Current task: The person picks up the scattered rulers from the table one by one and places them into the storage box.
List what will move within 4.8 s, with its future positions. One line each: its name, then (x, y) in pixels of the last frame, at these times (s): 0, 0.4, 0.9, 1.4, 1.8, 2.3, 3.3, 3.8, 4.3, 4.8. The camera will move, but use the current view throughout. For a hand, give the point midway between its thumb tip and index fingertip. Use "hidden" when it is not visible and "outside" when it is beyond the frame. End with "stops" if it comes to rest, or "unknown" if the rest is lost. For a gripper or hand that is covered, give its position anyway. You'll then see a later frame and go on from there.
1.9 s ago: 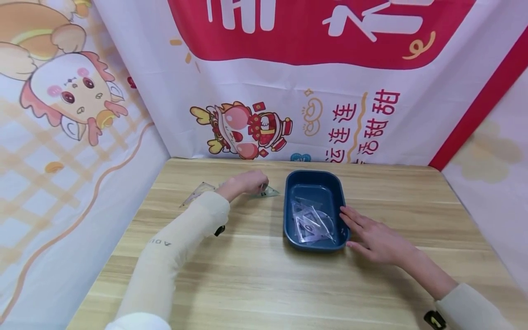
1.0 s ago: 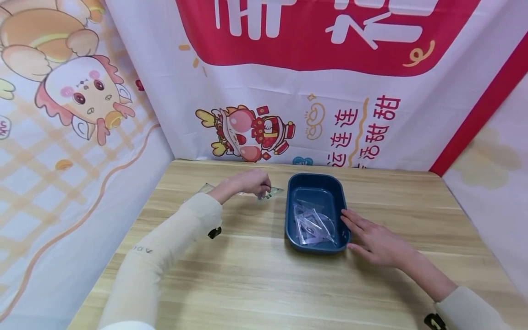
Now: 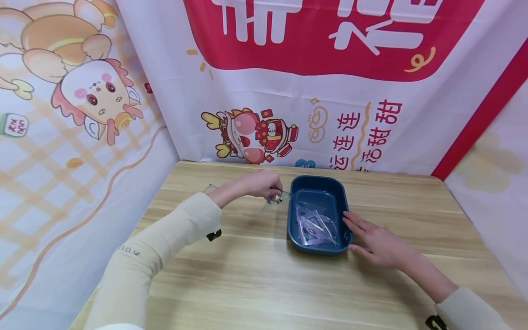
clear green triangle ruler: (278, 198) (289, 199) (305, 199) (314, 197) (315, 199) (313, 200) (310, 203) stops
left hand: (275, 197) (290, 197) (307, 194) (318, 191) (321, 192) (317, 194) (294, 191) (265, 182) (242, 178) (239, 186)

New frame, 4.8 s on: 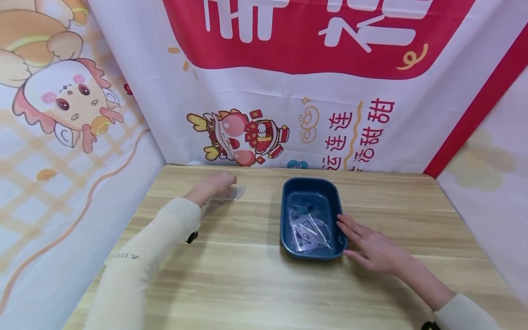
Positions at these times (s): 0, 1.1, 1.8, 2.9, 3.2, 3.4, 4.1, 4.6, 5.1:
clear plastic protractor: (234, 192) (238, 191) (234, 192) (253, 197) (263, 200) (275, 202) (304, 215) (308, 205) (312, 198)
left hand: (229, 190) (228, 194) (229, 191) (250, 196) (259, 200) (267, 202) (296, 213) (303, 201) (307, 192)

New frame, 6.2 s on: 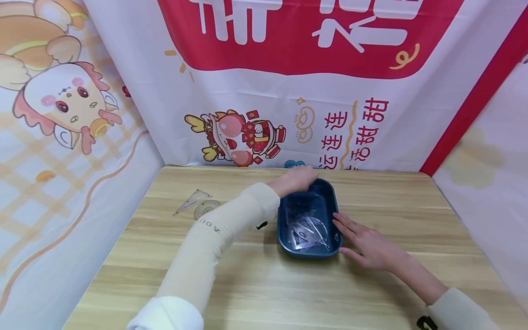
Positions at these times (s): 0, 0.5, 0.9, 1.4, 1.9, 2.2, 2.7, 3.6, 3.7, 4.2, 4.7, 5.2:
clear plastic protractor: (205, 208) (205, 208) (205, 208) (205, 208) (205, 208) (205, 208) (205, 208) (208, 210) (207, 210) (209, 209) (215, 206) (228, 202)
left hand: (306, 185) (298, 185) (282, 182) (254, 184) (226, 192) (214, 198) (202, 206) (202, 212) (202, 212) (202, 209) (209, 207) (223, 206)

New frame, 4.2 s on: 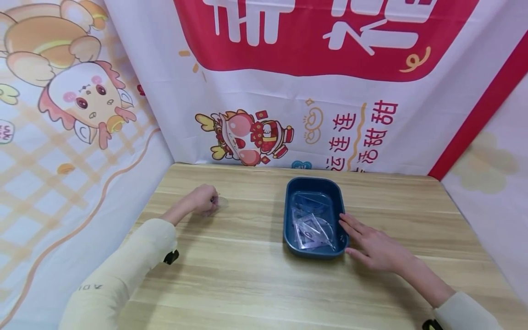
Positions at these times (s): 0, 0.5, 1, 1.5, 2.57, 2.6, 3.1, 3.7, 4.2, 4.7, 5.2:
clear plastic protractor: (219, 204) (225, 202) (238, 199) (253, 196) (292, 200) (293, 200) (312, 214) (322, 232) stops
left hand: (210, 206) (218, 204) (231, 203) (247, 198) (290, 199) (291, 200) (310, 216) (325, 232) (333, 236) (335, 228) (310, 212)

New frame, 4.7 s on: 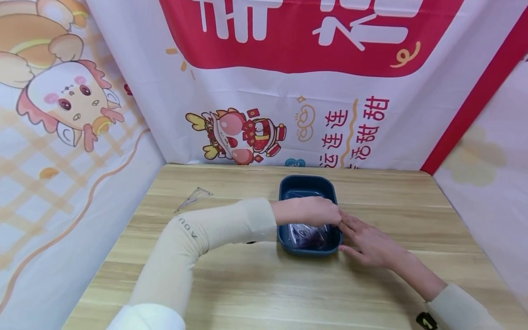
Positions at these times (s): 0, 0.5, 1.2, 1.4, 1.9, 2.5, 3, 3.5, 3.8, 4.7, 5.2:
clear purple triangle ruler: (195, 197) (195, 197) (195, 197) (195, 197) (195, 197) (195, 197) (192, 193) (191, 191) (188, 192) (199, 193) (212, 195)
left hand: (328, 226) (303, 211) (255, 194) (239, 189) (203, 186) (192, 193) (191, 198) (190, 198) (187, 196) (202, 193) (215, 194)

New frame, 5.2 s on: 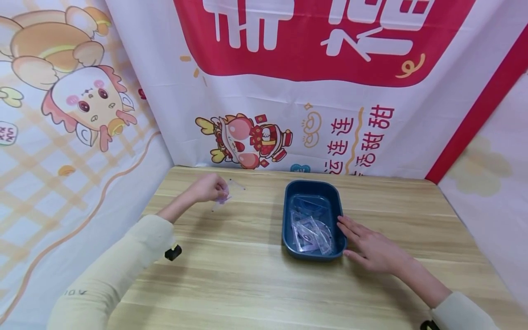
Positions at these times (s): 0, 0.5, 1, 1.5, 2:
clear purple triangle ruler: (227, 193) (248, 191) (276, 193) (296, 193) hidden
left hand: (223, 196) (243, 196) (269, 197) (290, 196) unknown

